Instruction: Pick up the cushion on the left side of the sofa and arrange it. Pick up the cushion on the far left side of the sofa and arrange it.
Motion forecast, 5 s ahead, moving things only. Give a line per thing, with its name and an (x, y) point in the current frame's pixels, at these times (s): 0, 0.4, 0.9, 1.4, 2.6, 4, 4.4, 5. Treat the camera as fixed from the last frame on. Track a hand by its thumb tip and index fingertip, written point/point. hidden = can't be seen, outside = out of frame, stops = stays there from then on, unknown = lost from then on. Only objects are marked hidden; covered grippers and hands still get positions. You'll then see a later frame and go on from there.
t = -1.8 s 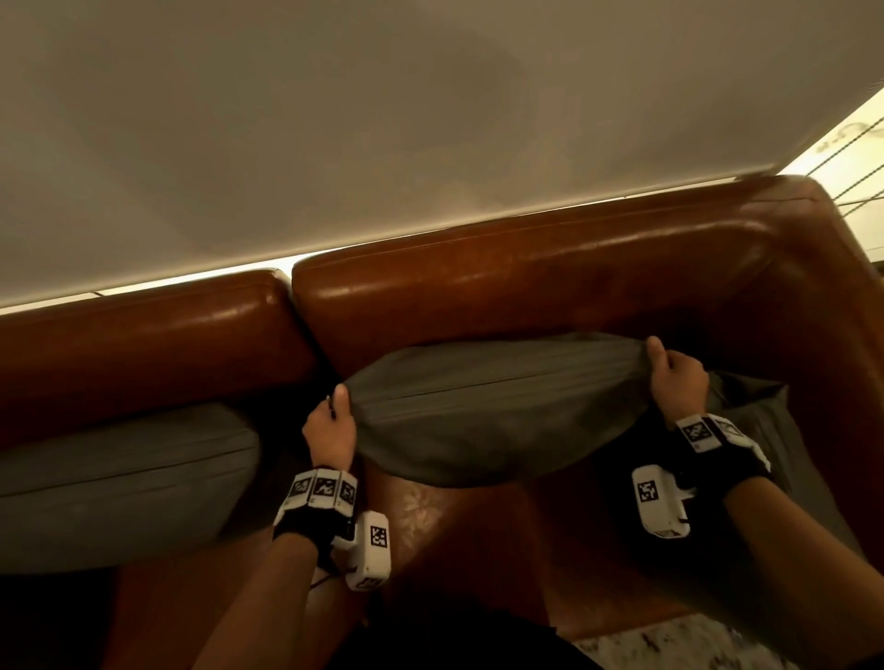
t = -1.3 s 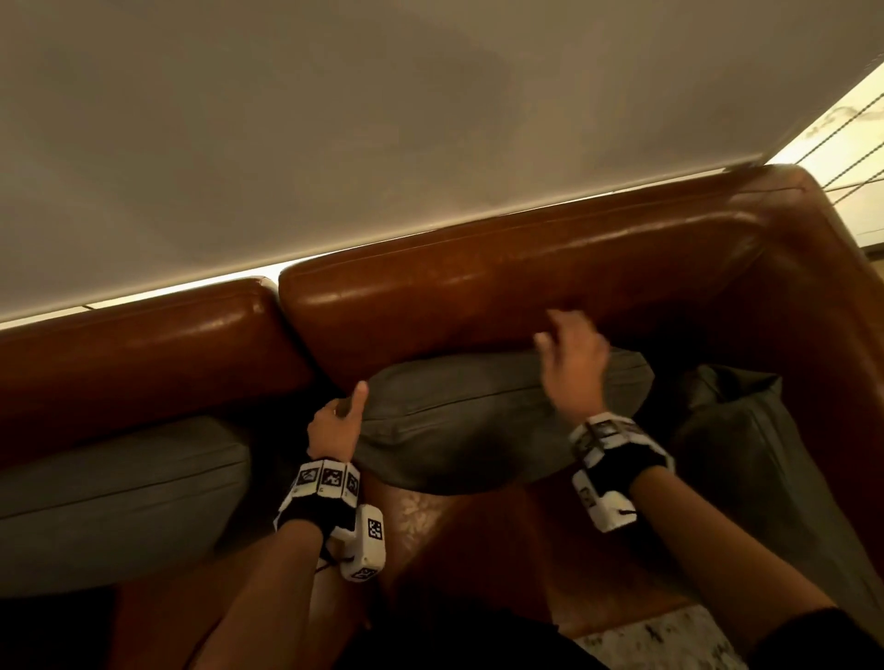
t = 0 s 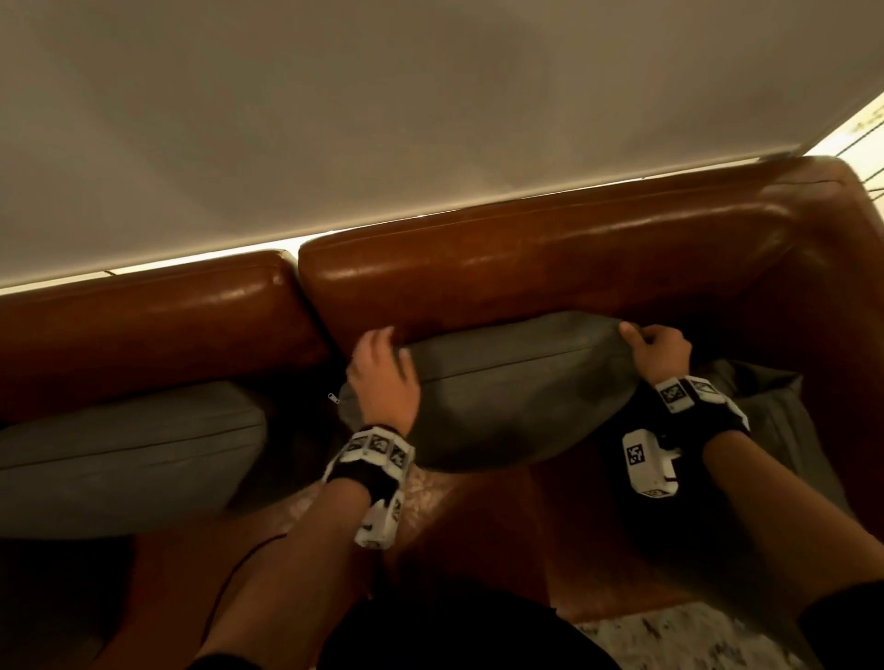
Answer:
grey cushion: (497, 390) (498, 394) (500, 401) (487, 404) (487, 399) (490, 401) (485, 407) (485, 407)
grey cushion: (760, 449) (760, 449) (760, 449) (760, 449) (760, 449) (760, 449) (760, 449) (728, 476)
left hand: (401, 351)/(388, 333) (502, 392)/(497, 364) (368, 410)/(362, 429) (337, 379)/(348, 409) (332, 388)/(328, 398) (349, 422)/(335, 418) unknown
right hand: (625, 322)/(633, 339) (631, 335)/(639, 354) (636, 360)/(644, 380) (627, 338)/(636, 357) (624, 329)/(627, 356) (637, 343)/(641, 361) (728, 463)/(725, 466) outside

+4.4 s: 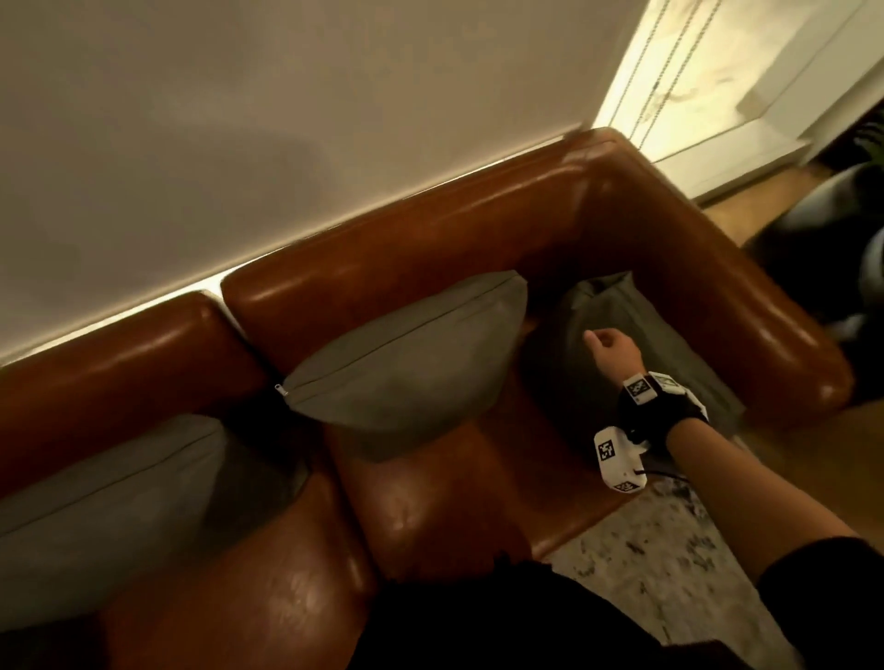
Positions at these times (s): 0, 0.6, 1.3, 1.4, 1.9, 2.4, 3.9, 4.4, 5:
grey cushion: (628, 359) (622, 368) (652, 420) (656, 419) (603, 451) (597, 435) (599, 423) stops
right hand: (586, 331)/(591, 339) (729, 392)/(733, 418) (764, 430)/(746, 427) (782, 423)/(761, 427) (717, 468)/(720, 474) (721, 441)/(720, 452) (741, 419)/(732, 434) (741, 425)/(737, 437) (733, 432)/(736, 445)

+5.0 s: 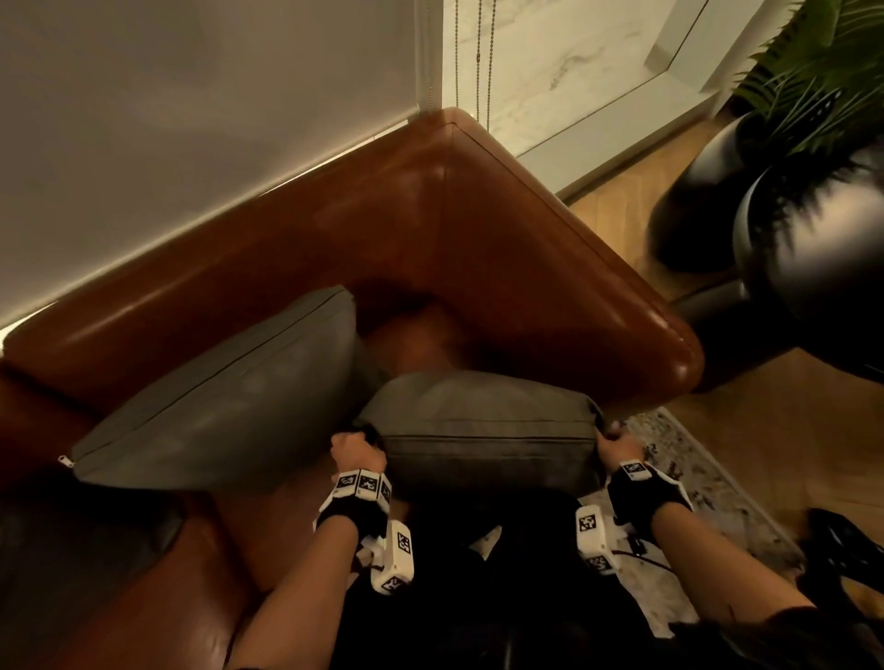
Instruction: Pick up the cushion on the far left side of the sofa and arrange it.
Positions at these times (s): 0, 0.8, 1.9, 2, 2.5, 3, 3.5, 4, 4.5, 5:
grey cushion: (479, 432) (534, 423) (474, 413) (481, 413) (478, 429) (482, 429) (482, 422) (477, 414) (505, 420) (495, 412)
left hand: (371, 448)/(366, 442) (373, 423)/(377, 430) (375, 413)/(356, 410) (377, 411)/(350, 402) (378, 412)/(356, 425) (356, 402)/(358, 419) (349, 403)/(347, 414) (333, 391)/(325, 404) (453, 354)/(454, 368) (357, 376)/(376, 382)
right hand: (591, 429)/(599, 440) (554, 373)/(534, 398) (586, 400)/(586, 401) (614, 398)/(610, 399) (573, 395)/(594, 395) (601, 383)/(608, 411) (598, 394)/(606, 408) (629, 380)/(630, 411) (541, 417)/(538, 382) (614, 345)/(623, 332)

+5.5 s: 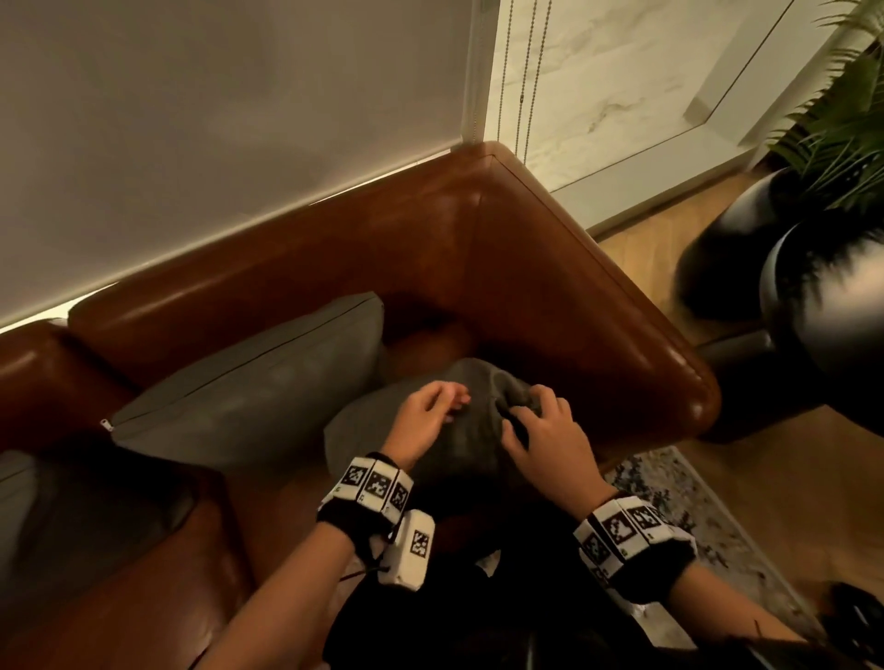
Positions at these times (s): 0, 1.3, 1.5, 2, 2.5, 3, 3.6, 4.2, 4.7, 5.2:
grey cushion: (449, 428) (451, 435) (458, 433) (457, 441) (477, 451) (452, 434) (521, 395) (532, 386) (554, 367) (554, 371)
left hand: (454, 388)/(467, 394) (376, 418)/(360, 423) (379, 428)/(355, 427) (348, 426)/(343, 427) (347, 417)/(351, 439) (367, 410)/(363, 434) (402, 370)/(399, 359) (492, 358)/(473, 310) (506, 353)/(562, 312) (515, 353)/(586, 321)
right hand: (501, 425)/(512, 416) (531, 404)/(545, 419) (546, 409)/(556, 404) (560, 416)/(570, 406) (590, 438)/(603, 446) (525, 436)/(544, 443) (535, 337)/(561, 373) (491, 487)/(467, 461) (514, 457)/(494, 448) (490, 427)/(471, 442)

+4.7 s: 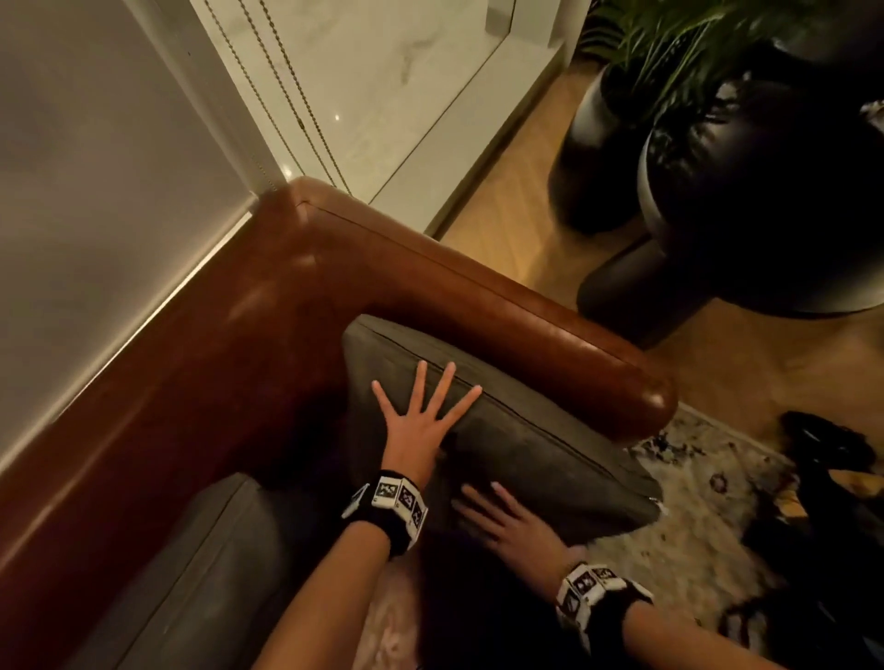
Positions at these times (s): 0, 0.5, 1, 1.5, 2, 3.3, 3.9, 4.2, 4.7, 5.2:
grey cushion: (497, 435) (499, 442) (471, 447) (461, 458) (481, 470) (473, 468) (468, 466) (470, 472) (462, 477) (475, 478)
left hand: (439, 450)/(478, 383) (448, 448)/(507, 370) (437, 454)/(481, 405) (374, 398)/(346, 355) (332, 358)/(335, 381) (354, 353)/(349, 365) (349, 359)/(348, 368) (353, 362)/(351, 361) (313, 366)/(316, 389) (339, 363)/(336, 371)
right hand: (503, 563)/(477, 552) (462, 551)/(450, 572) (502, 536)/(512, 447) (581, 485)/(593, 479) (647, 502)/(626, 532) (604, 519)/(623, 565) (471, 479)/(481, 441) (614, 500)/(610, 524) (617, 523)/(602, 546) (628, 525)/(614, 544)

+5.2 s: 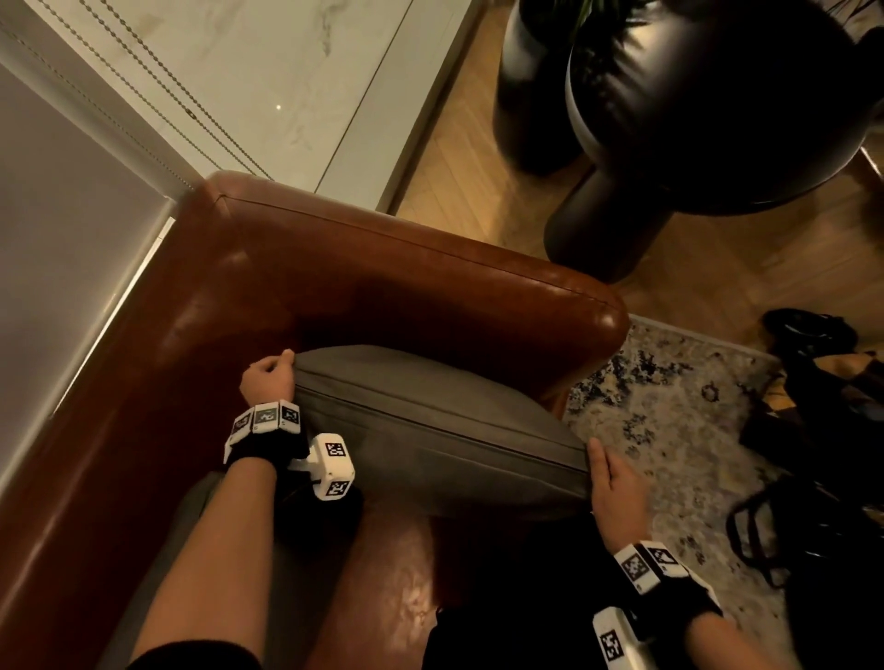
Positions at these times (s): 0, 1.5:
left hand: (287, 349)/(289, 358) (282, 372)/(264, 373)
right hand: (591, 445)/(581, 465) (571, 496)/(572, 481)

